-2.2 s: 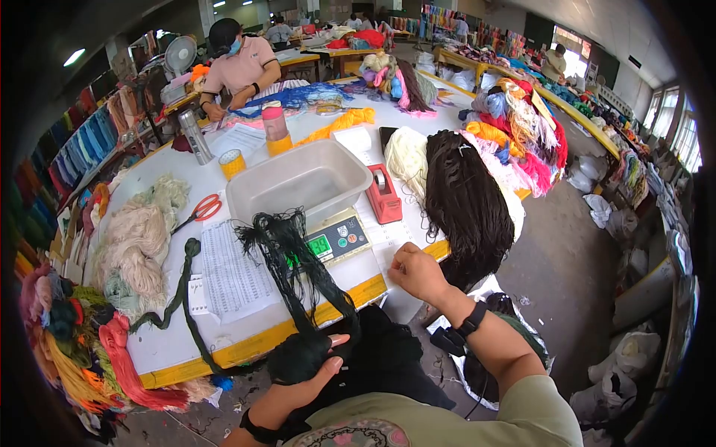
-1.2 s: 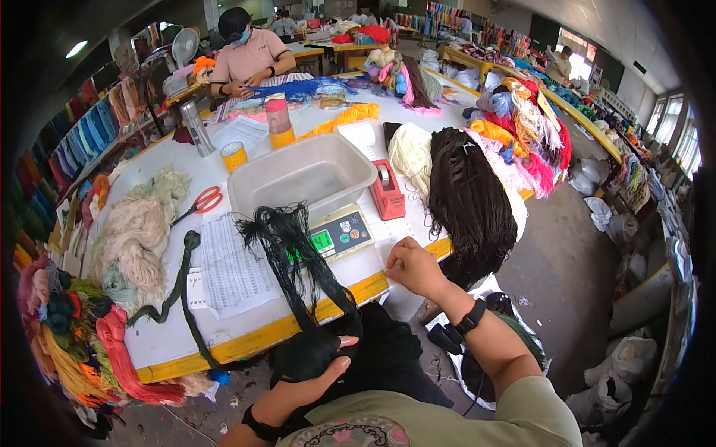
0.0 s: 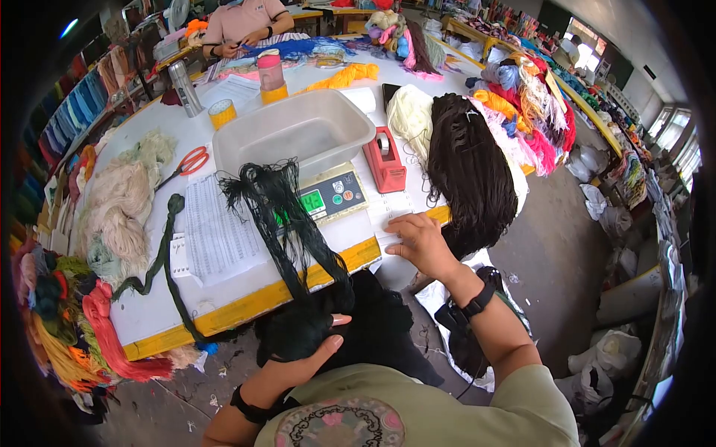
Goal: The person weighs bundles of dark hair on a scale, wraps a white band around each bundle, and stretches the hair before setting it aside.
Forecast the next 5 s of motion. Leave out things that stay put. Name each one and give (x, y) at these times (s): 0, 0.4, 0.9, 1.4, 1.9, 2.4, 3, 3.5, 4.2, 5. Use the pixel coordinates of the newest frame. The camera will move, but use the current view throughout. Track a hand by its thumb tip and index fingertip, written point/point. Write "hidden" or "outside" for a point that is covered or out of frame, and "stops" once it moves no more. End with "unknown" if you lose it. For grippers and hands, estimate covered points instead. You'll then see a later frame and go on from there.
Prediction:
small white label band: hidden hidden hidden (388, 236) (387, 236) (366, 310) (328, 320) stops
left hand: (338, 337)/(348, 319) (339, 336)/(351, 320) (346, 341)/(353, 325) (346, 342)/(354, 327) (345, 344)/(353, 328) (337, 335)/(341, 306) (335, 337)/(334, 330) (330, 341)/(317, 296) (333, 339)/(319, 296) (333, 341)/(322, 302)
right hand: (391, 250)/(391, 230) (391, 247)/(396, 236) (393, 249)/(398, 236) (393, 250)/(402, 240) (394, 250)/(403, 244) (376, 304)/(381, 294) (334, 328)/(326, 316) (328, 330)/(318, 309) (330, 328)/(324, 303) (331, 330)/(326, 308)

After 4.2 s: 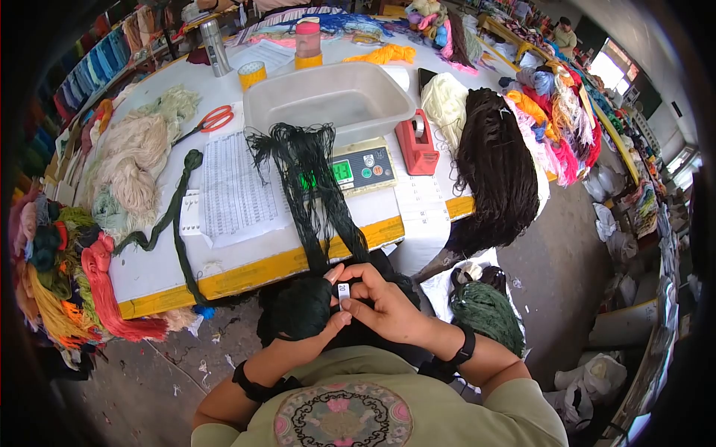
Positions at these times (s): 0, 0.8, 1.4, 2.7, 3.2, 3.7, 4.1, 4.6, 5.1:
left hand: (347, 316)/(338, 270) (347, 318)/(340, 276) (347, 316)/(346, 270) (346, 315)/(343, 299) (346, 314)/(347, 280) (344, 316)/(346, 291) stops
right hand: (345, 304)/(343, 277) (346, 306)/(344, 282) (347, 307)/(343, 288) (345, 304)/(336, 289) (344, 304)/(336, 293) (341, 306)/(334, 295) (342, 307)/(334, 297) stops

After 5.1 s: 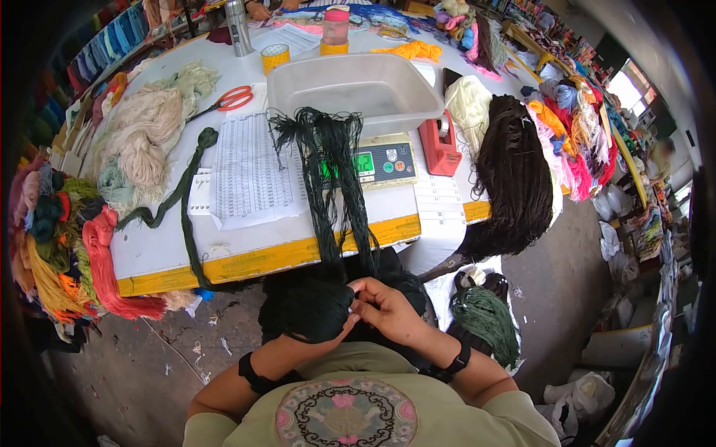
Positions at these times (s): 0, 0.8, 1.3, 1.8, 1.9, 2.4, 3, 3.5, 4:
large dark green hair bundle: (314, 311) (314, 311) (314, 310) (314, 309) (313, 309) (312, 308) (302, 302) (302, 308) (297, 298)
small white label band: hidden hidden hidden hidden hidden hidden (339, 291) (343, 301) (342, 317)
left hand: (355, 313)/(361, 284) (355, 314)/(359, 286) (355, 317)/(356, 292) (354, 318)/(356, 292) (354, 317)/(356, 290) (351, 313)/(356, 285) (348, 313)/(347, 272) (337, 313)/(338, 283) (329, 305)/(323, 320)
right hand: (352, 304)/(345, 295) (353, 304)/(346, 295) (352, 305)/(346, 296) (351, 305)/(344, 295) (350, 305)/(343, 295) (350, 303)/(343, 293) (347, 300)/(341, 286) (352, 295)/(343, 280) (359, 318)/(352, 307)

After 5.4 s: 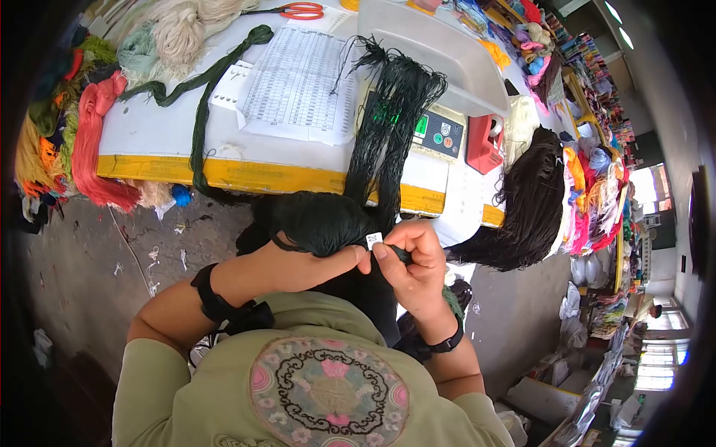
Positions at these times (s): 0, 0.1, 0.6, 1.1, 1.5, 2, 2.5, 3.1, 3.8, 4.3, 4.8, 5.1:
large dark green hair bundle: (319, 221) (318, 220) (219, 202) (144, 199) (309, 171) (301, 174) (134, 185) (83, 202) (163, 137) (161, 140) stops
thin dark green hair bundle: (392, 248) (392, 248) (356, 267) (361, 275) hidden hidden hidden hidden hidden hidden hidden hidden
thin dark green hair bundle: hidden hidden hidden hidden hidden (377, 181) (400, 255) (444, 275) (555, 15) (442, 67) (445, 72) (456, 76)
small white label band: (374, 240) (375, 238) (293, 262) hidden hidden hidden hidden hidden hidden hidden hidden hidden
left hand: (368, 250)/(361, 256) (370, 246)/(366, 247) (221, 238)/(232, 243) (126, 176)/(147, 198) (311, 195)/(381, 167) (337, 215)/(346, 203) (61, 137)/(64, 141) (34, 157)/(43, 134) (199, 106)/(204, 112) (201, 107)/(205, 113) (203, 110)/(205, 116) (196, 114)/(199, 117)
right hand: (372, 250)/(385, 239) (372, 248)/(388, 231) (432, 273)/(432, 268) (417, 286)/(417, 277) (329, 226)/(338, 208) (381, 206)/(378, 202) (456, 250)/(451, 264) (498, 264)/(491, 266) unknown

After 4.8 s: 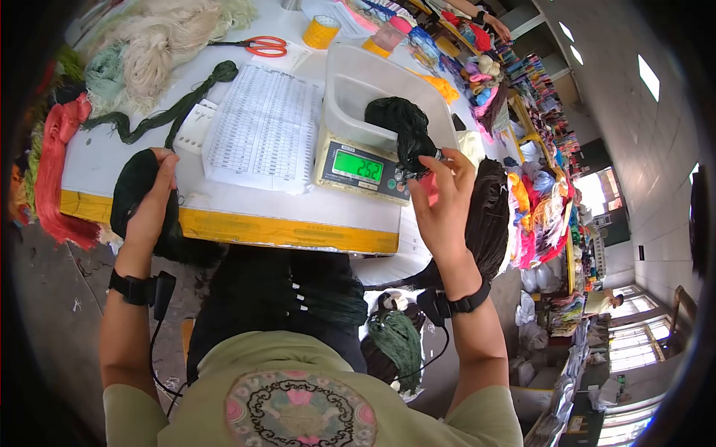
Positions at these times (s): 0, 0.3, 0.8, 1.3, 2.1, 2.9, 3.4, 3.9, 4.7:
large dark green hair bundle: (134, 188) (131, 190) (217, 281) (269, 262) (163, 258) (271, 298) (293, 291) (285, 284) (267, 312)
thin dark green hair bundle: (405, 127) (416, 135) (483, 261) (362, 256) (377, 281) (322, 313) hidden hidden hidden
small white label band: hidden hidden hidden hidden hidden hidden hidden (442, 260) (331, 286)
left hand: (173, 158)/(174, 164) (166, 162)/(169, 165) (278, 301)/(314, 296) (336, 259)/(343, 263) (128, 212)/(146, 206) (331, 317)/(351, 285) (334, 309)/(350, 286) (326, 292)/(331, 273) (326, 296)/(342, 268)
right hand: (413, 186)/(425, 161) (447, 178)/(445, 172) (491, 282)/(475, 270) (354, 272)/(342, 250) (438, 270)/(436, 276) (333, 328)/(348, 325) (418, 267)/(433, 252) (437, 271)/(443, 267) (337, 295)/(337, 267)

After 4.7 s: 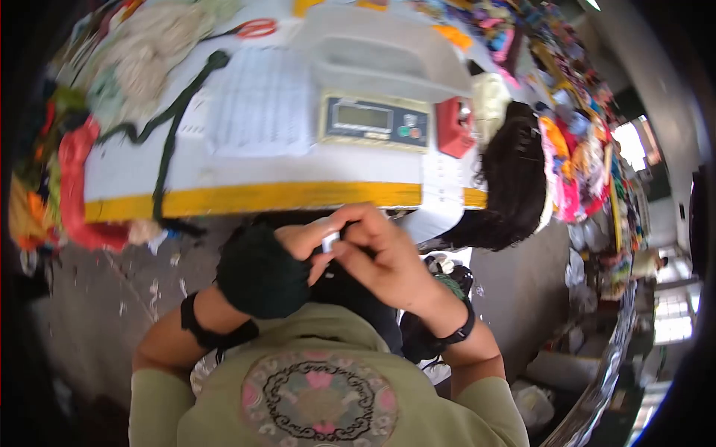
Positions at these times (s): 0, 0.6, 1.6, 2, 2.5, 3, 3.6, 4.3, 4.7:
large dark green hair bundle: (261, 274) (272, 245) (121, 251) (224, 205) (231, 210) (89, 240) (64, 263) (142, 185) (139, 184)
thin dark green hair bundle: hidden (341, 229) (324, 274) hidden hidden hidden hidden hidden hidden
thin dark green hair bundle: hidden hidden hidden hidden (310, 201) (376, 246) (431, 272) outside (384, 60)
small white label band: (330, 241) (340, 248) (317, 277) hidden hidden hidden hidden hidden hidden
left hand: (327, 253)/(337, 219) (336, 261)/(329, 277) (91, 203)/(112, 202) (263, 231)/(307, 192) (283, 236)/(303, 200) (36, 212)/(34, 230) unknown
right hand: (340, 251)/(336, 220) (344, 257)/(351, 244) (424, 284)/(427, 277) (281, 247)/(283, 222) (329, 210)/(321, 210) (441, 237)/(441, 253) (492, 252)/(490, 264) unknown

